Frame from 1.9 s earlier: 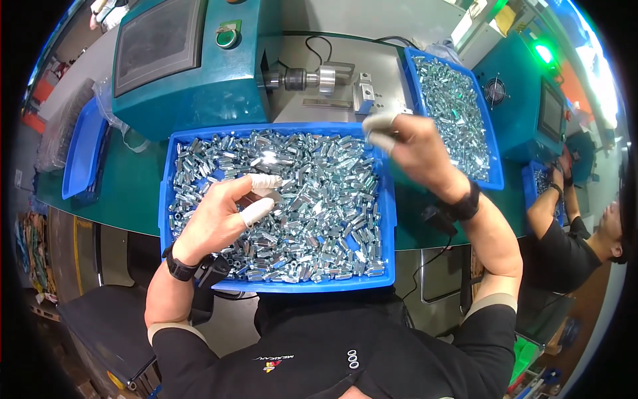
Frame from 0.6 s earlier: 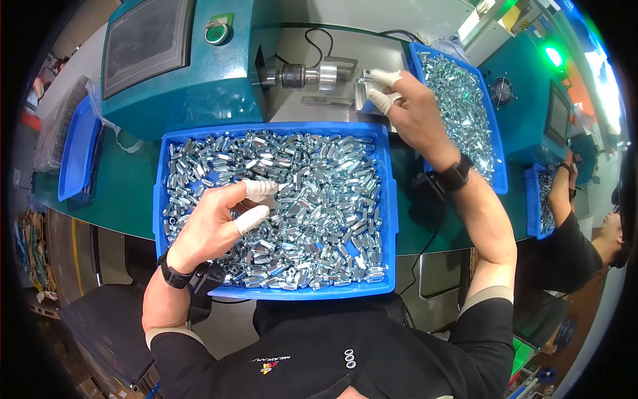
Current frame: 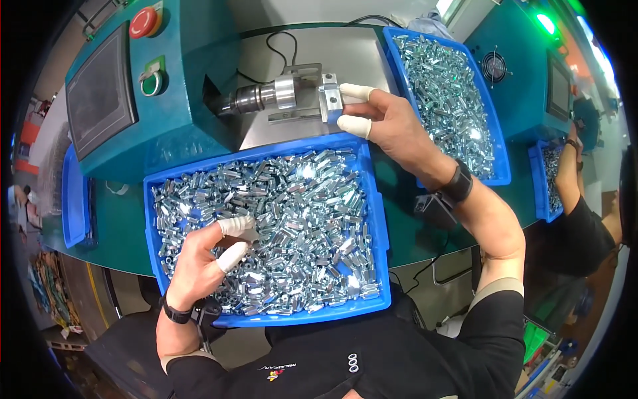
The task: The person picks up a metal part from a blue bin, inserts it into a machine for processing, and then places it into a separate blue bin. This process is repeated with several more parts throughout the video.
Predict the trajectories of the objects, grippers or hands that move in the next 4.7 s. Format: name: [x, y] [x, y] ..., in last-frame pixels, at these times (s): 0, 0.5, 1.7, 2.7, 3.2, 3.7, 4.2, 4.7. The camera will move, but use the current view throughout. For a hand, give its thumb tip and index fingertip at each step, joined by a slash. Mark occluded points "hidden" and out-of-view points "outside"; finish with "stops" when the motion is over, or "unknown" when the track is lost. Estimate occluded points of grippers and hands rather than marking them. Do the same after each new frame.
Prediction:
sliding metal fixture block: [330, 99] [314, 99] [304, 99] [334, 100] stops
small silver metal part: [323, 89] [307, 90] [299, 92] hidden hidden hidden hidden hidden
small silver metal part: hidden hidden hidden hidden [332, 176] [355, 96] [337, 78] [333, 82]
right hand: [341, 120]/[337, 91] [331, 124]/[318, 96] [328, 115]/[310, 98] [341, 70]/[352, 41] [347, 175]/[336, 166] [354, 107]/[349, 96] [345, 79]/[342, 68] [346, 88]/[342, 76]

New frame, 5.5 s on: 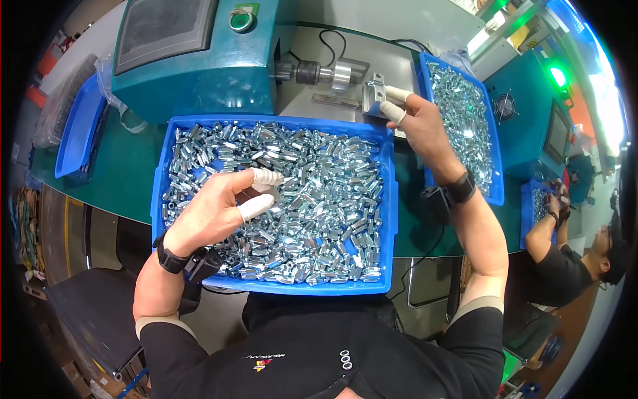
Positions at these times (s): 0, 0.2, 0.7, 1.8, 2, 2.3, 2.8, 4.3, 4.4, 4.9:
sliding metal fixture block: [374, 96] [374, 94] [358, 90] [351, 88] [353, 87] [375, 95] stops
small silver metal part: [373, 85] [372, 84] [353, 81] [347, 81] [349, 80] [375, 85] hidden hidden hidden hidden
left hand: [269, 201]/[277, 182] [271, 206]/[280, 186] [269, 208]/[279, 190] [257, 205]/[265, 185] [257, 202]/[266, 182] [257, 198]/[267, 177] [261, 196]/[269, 175] [268, 201]/[276, 183] stops
right hand: [381, 104]/[379, 91] [381, 107]/[377, 89] [371, 107]/[363, 90] [364, 108]/[354, 90] [367, 102]/[356, 89] [381, 81]/[382, 85] [394, 75]/[407, 64] [386, 82]/[383, 78] [385, 85]/[384, 80] [379, 103]/[382, 84]

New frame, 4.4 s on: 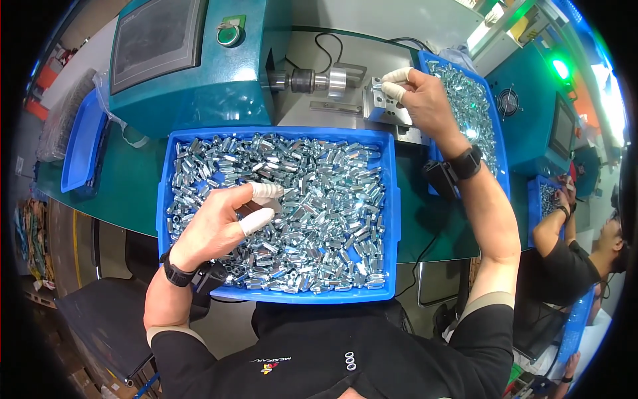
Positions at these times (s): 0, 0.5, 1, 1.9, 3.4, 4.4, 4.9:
sliding metal fixture block: [374, 100] [374, 100] [367, 98] [347, 96] [374, 100] stops
small silver metal part: [378, 86] [373, 88] [365, 87] [344, 87] hidden hidden hidden
small silver metal part: hidden hidden hidden hidden hidden [363, 154] [376, 126]
right hand: [385, 88]/[383, 84] [379, 108]/[382, 88] [372, 114]/[371, 95] [360, 118]/[354, 98] [376, 79]/[388, 60] [364, 159]/[367, 156] [379, 130]/[381, 128]

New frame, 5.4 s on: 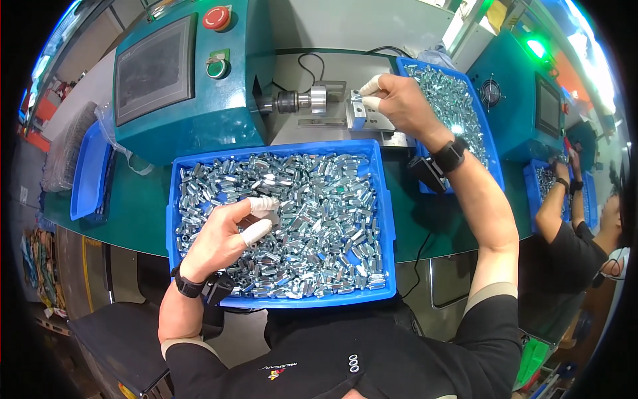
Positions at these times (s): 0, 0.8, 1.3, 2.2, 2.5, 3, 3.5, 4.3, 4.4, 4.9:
sliding metal fixture block: [356, 111] [355, 110] [336, 109] [331, 109] [341, 114] [357, 111] stops
small silver metal part: [357, 97] [352, 100] [332, 100] hidden hidden hidden hidden hidden hidden hidden
left hand: [268, 225]/[274, 205] [268, 226]/[275, 207] [271, 229]/[277, 210] [271, 226]/[275, 204] [281, 219]/[284, 199] [276, 219]/[280, 202] [271, 221]/[277, 203] stops
right hand: [364, 100]/[363, 94] [364, 123]/[356, 108] [347, 121]/[338, 104] [351, 122]/[340, 110] [365, 112]/[359, 107] [348, 99]/[363, 81] [430, 98]/[439, 82] [373, 107]/[376, 102] [373, 100]/[376, 96] [367, 98]/[372, 94]

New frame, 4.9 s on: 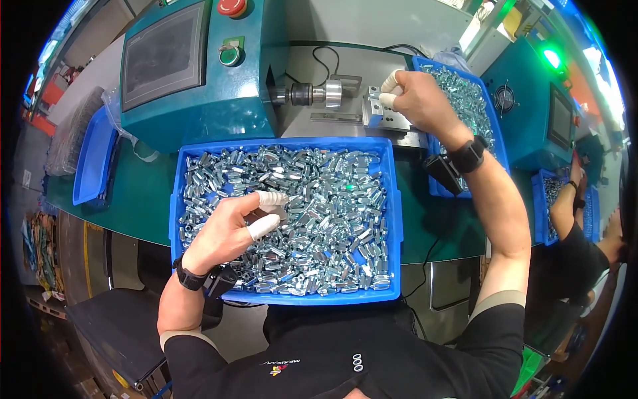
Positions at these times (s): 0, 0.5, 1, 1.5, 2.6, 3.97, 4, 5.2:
sliding metal fixture block: [373, 107] [373, 107] [374, 107] [353, 104] [348, 101] [369, 108] stops
small silver metal part: [378, 95] [374, 95] [372, 97] [348, 96] [341, 97] hidden hidden hidden
right hand: [382, 95]/[387, 91] [385, 105]/[383, 94] [383, 113]/[380, 97] [363, 119]/[356, 103] [364, 118]/[351, 105] [419, 142]/[421, 129] [398, 158]/[398, 146] [382, 95]/[382, 87]

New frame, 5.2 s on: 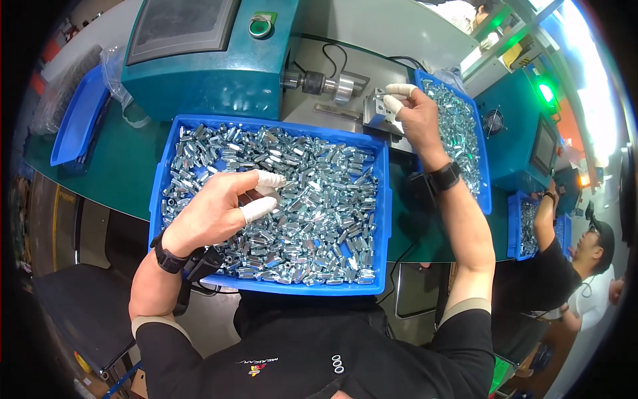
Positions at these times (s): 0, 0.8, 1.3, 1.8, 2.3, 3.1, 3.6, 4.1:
sliding metal fixture block: [375, 109] [372, 109] [367, 101] [358, 96] [360, 96] [381, 107] stops
small silver metal part: [380, 96] [374, 98] [362, 94] [346, 93] [344, 94] [366, 99] hidden hidden
left hand: [271, 206]/[277, 187] [271, 208]/[277, 190] [270, 211]/[279, 191] [260, 208]/[269, 191] [254, 206]/[261, 187] [256, 194]/[265, 180] [260, 195]/[269, 180] [268, 200]/[277, 184]
right hand: [383, 98]/[384, 91] [380, 111]/[381, 103] [378, 112]/[369, 102] [359, 121]/[353, 100] [356, 123]/[350, 100] [378, 102]/[368, 101] [361, 94]/[372, 76] [457, 122]/[469, 111]

